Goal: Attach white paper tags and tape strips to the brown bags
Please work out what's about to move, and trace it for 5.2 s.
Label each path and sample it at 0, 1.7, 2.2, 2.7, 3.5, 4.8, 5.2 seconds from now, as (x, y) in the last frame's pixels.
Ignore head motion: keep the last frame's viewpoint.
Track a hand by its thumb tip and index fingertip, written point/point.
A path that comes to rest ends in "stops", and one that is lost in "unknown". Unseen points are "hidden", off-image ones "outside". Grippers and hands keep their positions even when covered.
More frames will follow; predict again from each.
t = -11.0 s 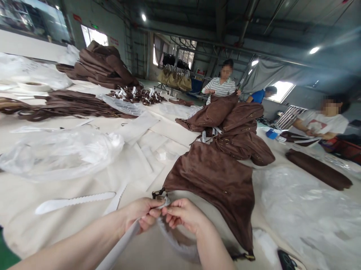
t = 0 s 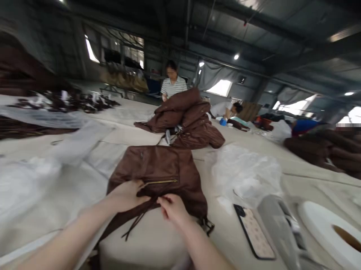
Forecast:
brown bag with front zipper: (157, 180) (173, 172) (151, 178) (152, 176) (148, 174) (152, 175) (152, 175)
long white paper strip: hidden hidden (123, 226) (122, 224) (127, 221) (130, 222) (137, 222)
right hand: (156, 196)/(157, 205) (178, 180)/(178, 183) (184, 177)/(185, 178) (182, 178)/(183, 179) (181, 178)/(183, 188) (180, 180)/(185, 192) (179, 180)/(185, 193)

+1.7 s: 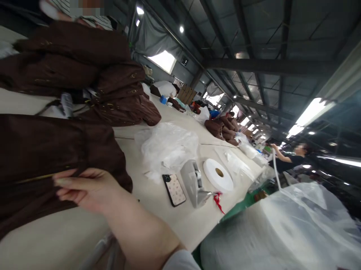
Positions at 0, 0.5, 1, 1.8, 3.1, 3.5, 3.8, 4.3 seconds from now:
brown bag with front zipper: (54, 161) outside outside outside outside outside outside outside
right hand: (68, 172)/(71, 176) (86, 165)/(92, 166) (82, 168)/(90, 168) (81, 168)/(89, 180) (80, 171)/(92, 185) (78, 172)/(91, 186) (68, 174)/(79, 188) (67, 172)/(74, 185)

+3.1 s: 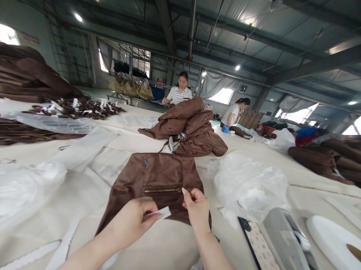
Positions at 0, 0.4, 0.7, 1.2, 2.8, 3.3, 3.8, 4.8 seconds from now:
long white paper strip: (135, 232) (141, 232) (142, 229) (140, 232) (154, 218) (156, 226) (158, 234) (155, 241)
left hand: (161, 213)/(155, 221) (160, 215)/(157, 223) (161, 210)/(155, 220) (165, 206)/(161, 220) (158, 215)/(153, 223) unknown
right hand: (184, 190)/(189, 203) (184, 190)/(189, 204) (181, 190)/(184, 202) (184, 190)/(185, 199) (184, 189)/(187, 199) (180, 191)/(180, 195) (172, 202)/(175, 206) (174, 197)/(172, 205)

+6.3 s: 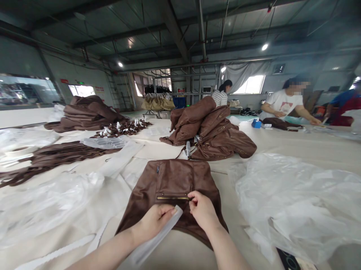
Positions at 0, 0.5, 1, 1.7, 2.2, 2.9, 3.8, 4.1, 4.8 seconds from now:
brown bag with front zipper: (174, 194) (174, 192) (172, 192) (167, 194) (165, 194) (164, 193) (169, 187) stops
long white paper strip: (157, 237) (159, 231) (168, 220) (184, 200) (184, 199) (169, 240) hidden hidden (161, 232)
left hand: (178, 210)/(168, 222) (184, 201)/(180, 213) (185, 196)/(184, 207) (181, 200)/(184, 204) (181, 206)/(186, 209) (191, 204)/(187, 213) unknown
right hand: (192, 203)/(187, 198) (191, 202)/(188, 198) (193, 202)/(187, 199) (184, 201)/(185, 210) (187, 200)/(188, 208) (184, 194)/(190, 205) outside unknown

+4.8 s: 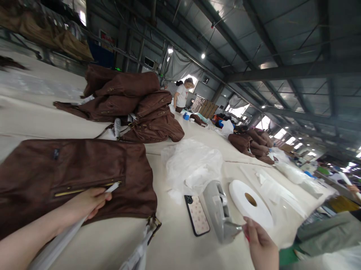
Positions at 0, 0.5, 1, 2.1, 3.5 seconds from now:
brown bag with front zipper: (82, 178) (72, 187) (75, 188) (62, 198) (60, 197)
long white paper strip: (65, 238) (50, 254) (44, 261) (77, 253) outside
small piece of clear tape: (241, 227) (110, 190) hidden hidden hidden
left hand: (115, 190)/(109, 200) (109, 197)/(107, 203) (111, 193)/(105, 204) (111, 197)/(110, 209) (104, 207)/(100, 213)
right hand: (246, 224)/(242, 223) (110, 189)/(108, 198) (111, 198)/(108, 204) (106, 204)/(105, 213) (102, 205)/(105, 213)

